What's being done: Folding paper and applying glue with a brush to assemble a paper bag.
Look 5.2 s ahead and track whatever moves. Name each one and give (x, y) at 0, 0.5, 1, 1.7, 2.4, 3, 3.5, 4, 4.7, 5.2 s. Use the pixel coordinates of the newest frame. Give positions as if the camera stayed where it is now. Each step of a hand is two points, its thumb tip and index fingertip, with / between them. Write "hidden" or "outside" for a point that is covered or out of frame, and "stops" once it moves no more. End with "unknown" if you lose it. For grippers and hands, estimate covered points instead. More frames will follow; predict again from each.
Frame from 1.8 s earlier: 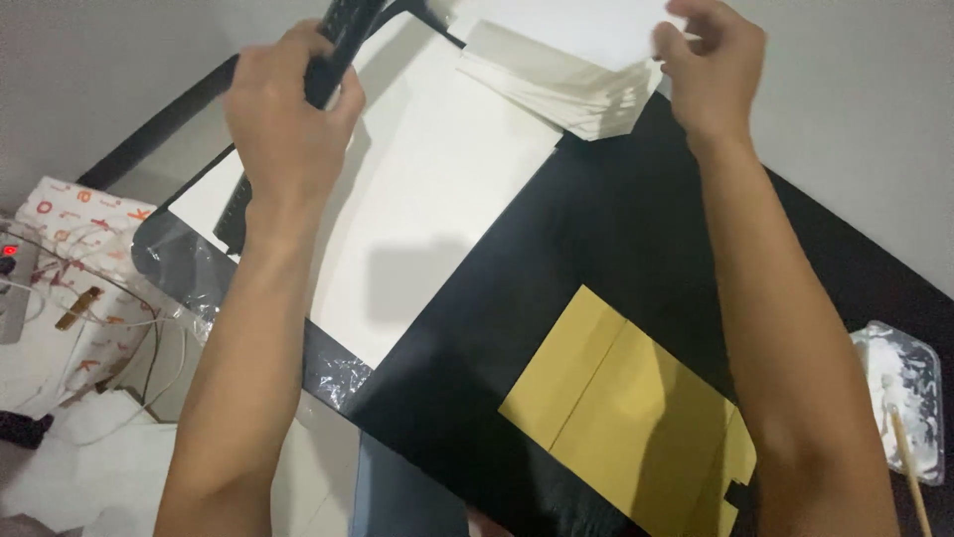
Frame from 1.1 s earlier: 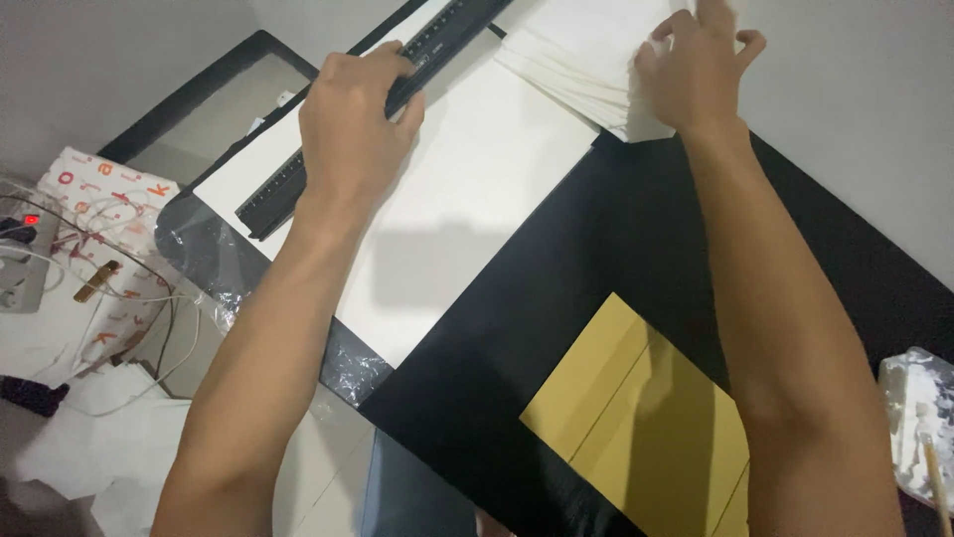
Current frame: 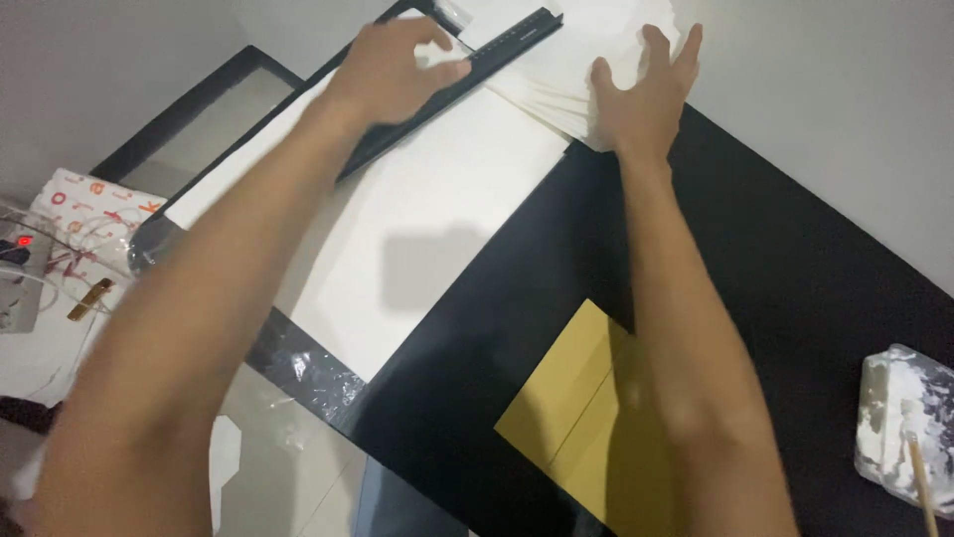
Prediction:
black ruler: (402, 122) (386, 137) (386, 137) (386, 137) (386, 137) (380, 122) (411, 132) (406, 135) (402, 125) (398, 131)
stack of folded white paper bags: (574, 66) (573, 71) (577, 71) (589, 73) (586, 69) (580, 85) (589, 79) (583, 83) (583, 77) (572, 77)
left hand: (459, 69)/(444, 48) (512, 15)/outside (531, 30)/outside (529, 123)/(538, 12) (527, 120)/(535, 17) (493, 61)/(492, 32) (519, 90)/(514, 47) (520, 93)/(516, 52) (533, 57)/(517, 32) (463, 287)/(454, 247)
right hand: (601, 70)/(645, 33) (617, 70)/(680, 38) (623, 71)/(695, 36) (648, 71)/(695, 30) (642, 72)/(690, 28) (632, 81)/(658, 46) (622, 73)/(659, 41) (622, 71)/(663, 35) (618, 62)/(663, 26) (612, 96)/(655, 25)

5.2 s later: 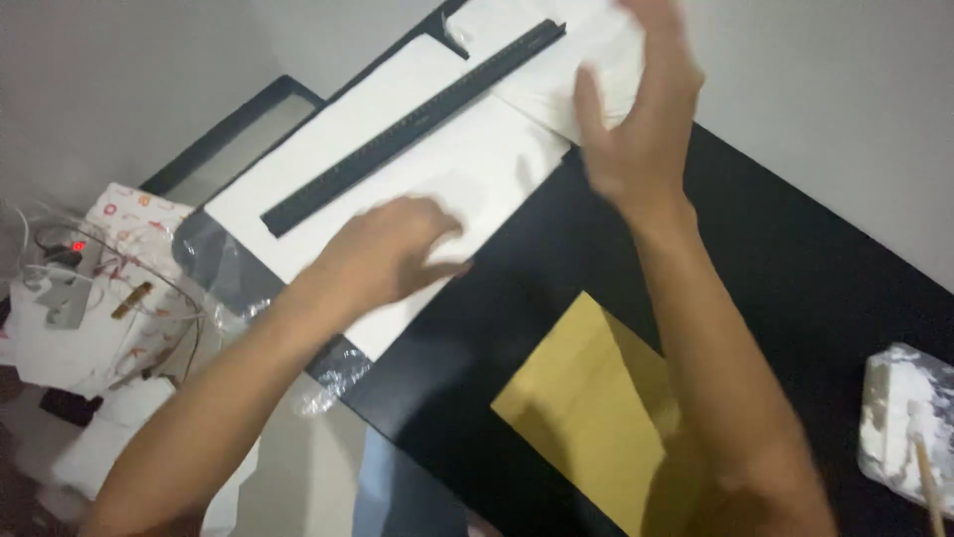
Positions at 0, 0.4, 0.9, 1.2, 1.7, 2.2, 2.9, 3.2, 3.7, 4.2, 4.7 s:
black ruler: (413, 127) (413, 127) (413, 127) (413, 127) (413, 127) (413, 127) (413, 127) (413, 127) (396, 120) (406, 129) (378, 230)
white paper sheet: (391, 186) (391, 186) (391, 186) (391, 186) (391, 186) (392, 201) (395, 195) (393, 197) (402, 190) (468, 244) (535, 316)
left hand: (459, 270)/(453, 233) (386, 317)/(382, 276) (386, 304)/(377, 261) (383, 289)/(383, 264) (387, 297)/(387, 271) (375, 273)/(377, 267) (366, 252)/(363, 241) (361, 243)/(358, 234) (313, 188)/(309, 172) (319, 192)/(319, 172) (540, 358)/(543, 319)
right hand: (589, 87)/(621, 19) (563, 377)/(553, 326) (576, 415)/(571, 371) (582, 415)/(574, 376) (580, 413)/(574, 381) (576, 416)/(575, 384) (485, 307)/(475, 272) (423, 244)/(418, 232) (432, 246)/(425, 243) (550, 353)/(541, 349) (617, 453)/(613, 430)

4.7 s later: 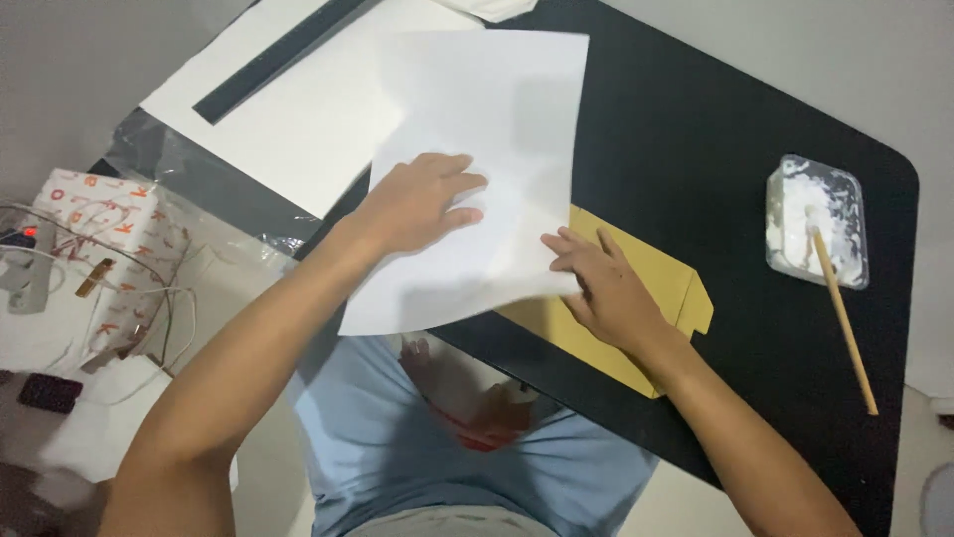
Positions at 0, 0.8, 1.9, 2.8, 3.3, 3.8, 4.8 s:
yellow cardboard template: (599, 298) (675, 376) (571, 225) (562, 222) stops
white paper sheet: (471, 182) (470, 230) (535, 267) (549, 267) (562, 268) stops
left hand: (478, 209)/(479, 184) (523, 206)/(525, 178) (550, 250)/(536, 255) (462, 223)/(464, 212) (488, 228)/(491, 210) (506, 253)/(506, 217) (502, 243)/(504, 208)
right hand: (562, 288)/(555, 270) (639, 355)/(701, 293) (613, 163)/(623, 177) (601, 199)/(614, 160) (606, 213)/(619, 167) (593, 213)/(603, 175) (608, 195)/(608, 169)

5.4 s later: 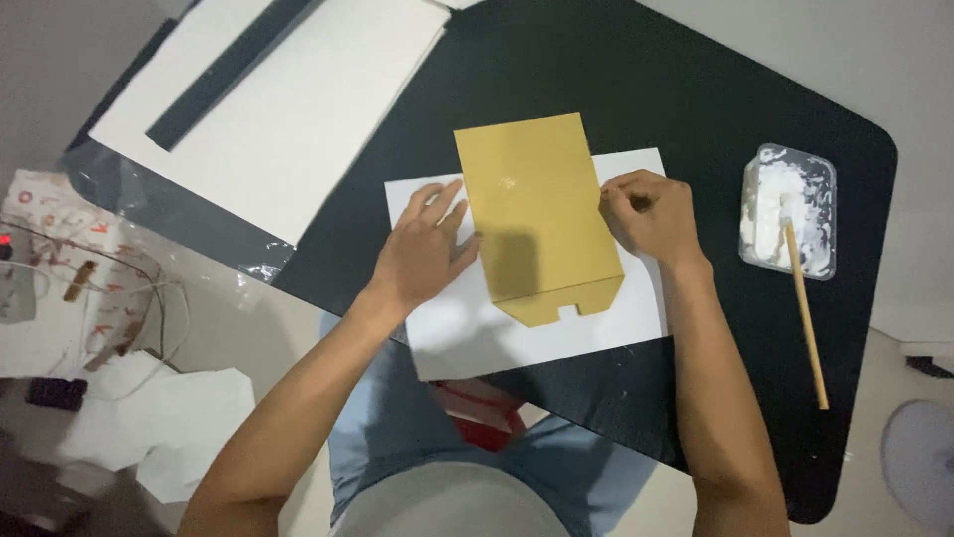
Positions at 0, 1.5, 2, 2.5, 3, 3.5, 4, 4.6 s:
left hand: (479, 240)/(465, 206) (466, 241)/(464, 216) (463, 239)/(464, 213) (461, 236)/(465, 212) (353, 235)/(390, 220) (352, 379)/(344, 386) (395, 333)/(370, 373) (381, 340)/(408, 366)
right hand: (610, 192)/(608, 213) (601, 217)/(597, 200) stops

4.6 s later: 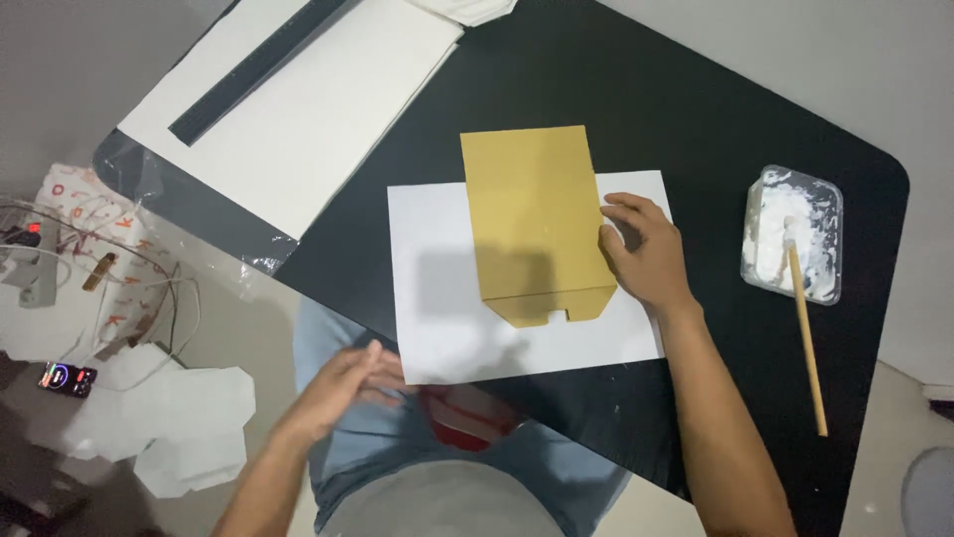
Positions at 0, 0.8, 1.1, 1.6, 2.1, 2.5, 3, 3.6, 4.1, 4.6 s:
white paper sheet: (540, 276) (543, 276) (554, 276) (561, 276) (574, 272) (574, 272) (573, 275) (534, 272) stops
left hand: (378, 340)/(404, 368) (424, 259)/(423, 281) (478, 253)/(479, 259) (460, 266)/(460, 228) (525, 273)/(518, 221) (527, 280)/(538, 230) (520, 281)/(528, 225) (596, 533)/(629, 514) (509, 308)/(506, 279) (479, 268)/(474, 229)

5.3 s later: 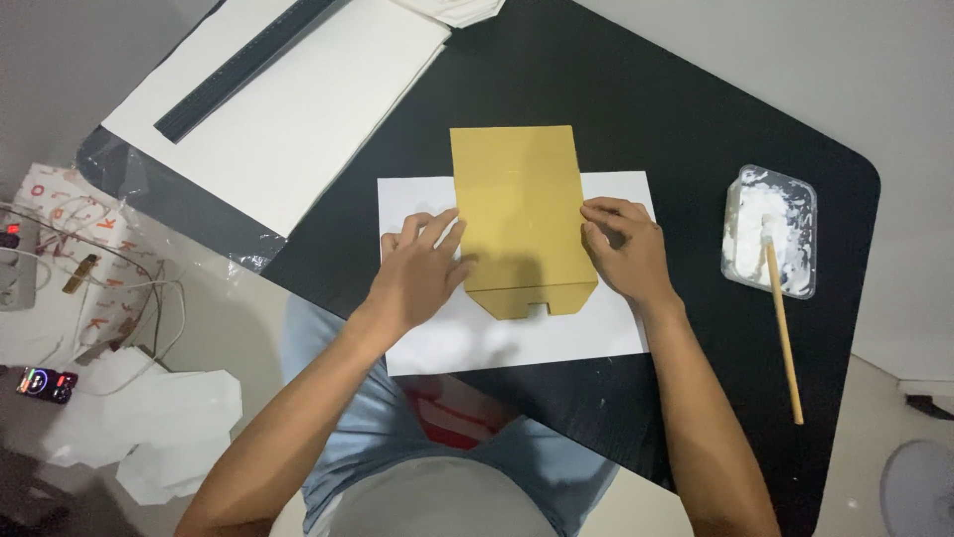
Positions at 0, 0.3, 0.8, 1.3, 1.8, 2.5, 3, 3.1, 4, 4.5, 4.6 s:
white paper sheet: (522, 272) (522, 272) (519, 270) (525, 272) (534, 270) (558, 268) (561, 270) (562, 270) (565, 274) stops
left hand: (465, 264)/(460, 227) (436, 245)/(405, 208) (442, 282)/(409, 238) (426, 271)/(402, 217) (369, 265)/(431, 243) (515, 274)/(532, 234) (502, 258)/(529, 229) (507, 261)/(527, 234) stops

